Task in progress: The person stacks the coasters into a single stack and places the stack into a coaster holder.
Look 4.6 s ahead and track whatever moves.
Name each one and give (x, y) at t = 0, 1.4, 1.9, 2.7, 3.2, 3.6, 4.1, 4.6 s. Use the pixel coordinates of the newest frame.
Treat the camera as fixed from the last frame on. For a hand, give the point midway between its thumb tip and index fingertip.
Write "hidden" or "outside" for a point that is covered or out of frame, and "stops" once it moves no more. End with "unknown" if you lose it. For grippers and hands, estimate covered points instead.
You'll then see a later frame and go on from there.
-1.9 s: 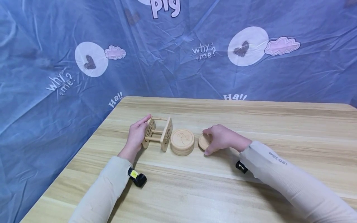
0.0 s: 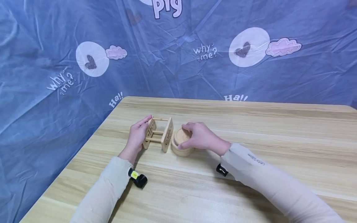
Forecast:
left hand: (152, 119) (155, 112) (186, 139) (185, 146) stops
right hand: (184, 136) (195, 136) (194, 139) (188, 145) stops

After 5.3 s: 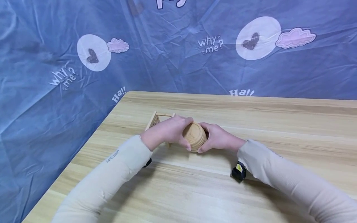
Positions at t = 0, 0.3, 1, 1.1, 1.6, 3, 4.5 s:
round wooden coaster: (192, 133) (191, 134) (196, 136) (196, 135) (196, 140) (163, 173) (163, 173)
stack of round wooden coasters: (196, 139) (196, 139) (203, 140) (204, 140) (207, 144) (205, 155) (196, 157)
left hand: (195, 139) (195, 139) (200, 141) (201, 141) (202, 147) (214, 156) (198, 158)
right hand: (199, 141) (199, 141) (207, 141) (208, 142) (211, 147) (204, 159) (202, 158)

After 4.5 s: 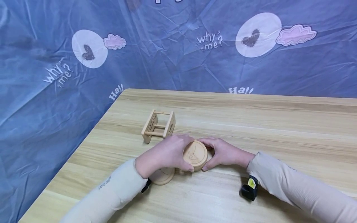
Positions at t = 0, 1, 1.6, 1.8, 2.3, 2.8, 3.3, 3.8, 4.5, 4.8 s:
round wooden coaster: (162, 173) (162, 173) (162, 173) (162, 173) (162, 173) (162, 173) (158, 174) (156, 176) (158, 168) (166, 164)
left hand: (197, 157) (197, 157) (197, 156) (189, 152) (153, 127) (145, 119) (149, 122) stops
right hand: (201, 157) (205, 145) (198, 149) (193, 152) (167, 163) (152, 169) (156, 173) (157, 176) (159, 166) (168, 160)

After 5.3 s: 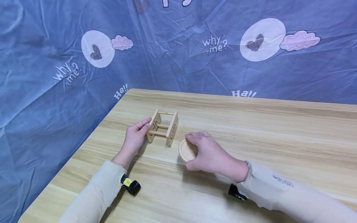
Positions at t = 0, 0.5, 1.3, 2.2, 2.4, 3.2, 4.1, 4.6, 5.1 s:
round wooden coaster: (191, 151) (195, 150) (196, 151) (199, 151) (198, 152) (197, 152) (190, 151) (187, 149) (187, 146)
stack of round wooden coasters: (195, 157) (195, 157) (195, 157) (198, 157) (198, 158) (198, 158) (200, 153) (198, 150) (199, 146)
left hand: (152, 121) (152, 121) (152, 122) (203, 150) (204, 152) (202, 154) (195, 152) (192, 150) (191, 147)
right hand: (190, 151) (195, 150) (195, 151) (205, 154) (204, 155) (200, 161) (202, 155) (203, 152) (202, 149)

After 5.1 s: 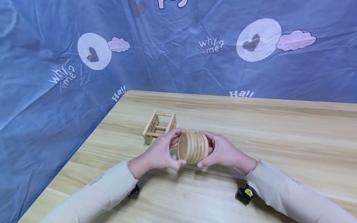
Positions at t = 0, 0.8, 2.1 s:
round wooden coaster: (184, 147) (153, 118) hidden
stack of round wooden coasters: (195, 148) (165, 119) hidden
left hand: (188, 149) (158, 116) unknown
right hand: (199, 150) (169, 121) unknown

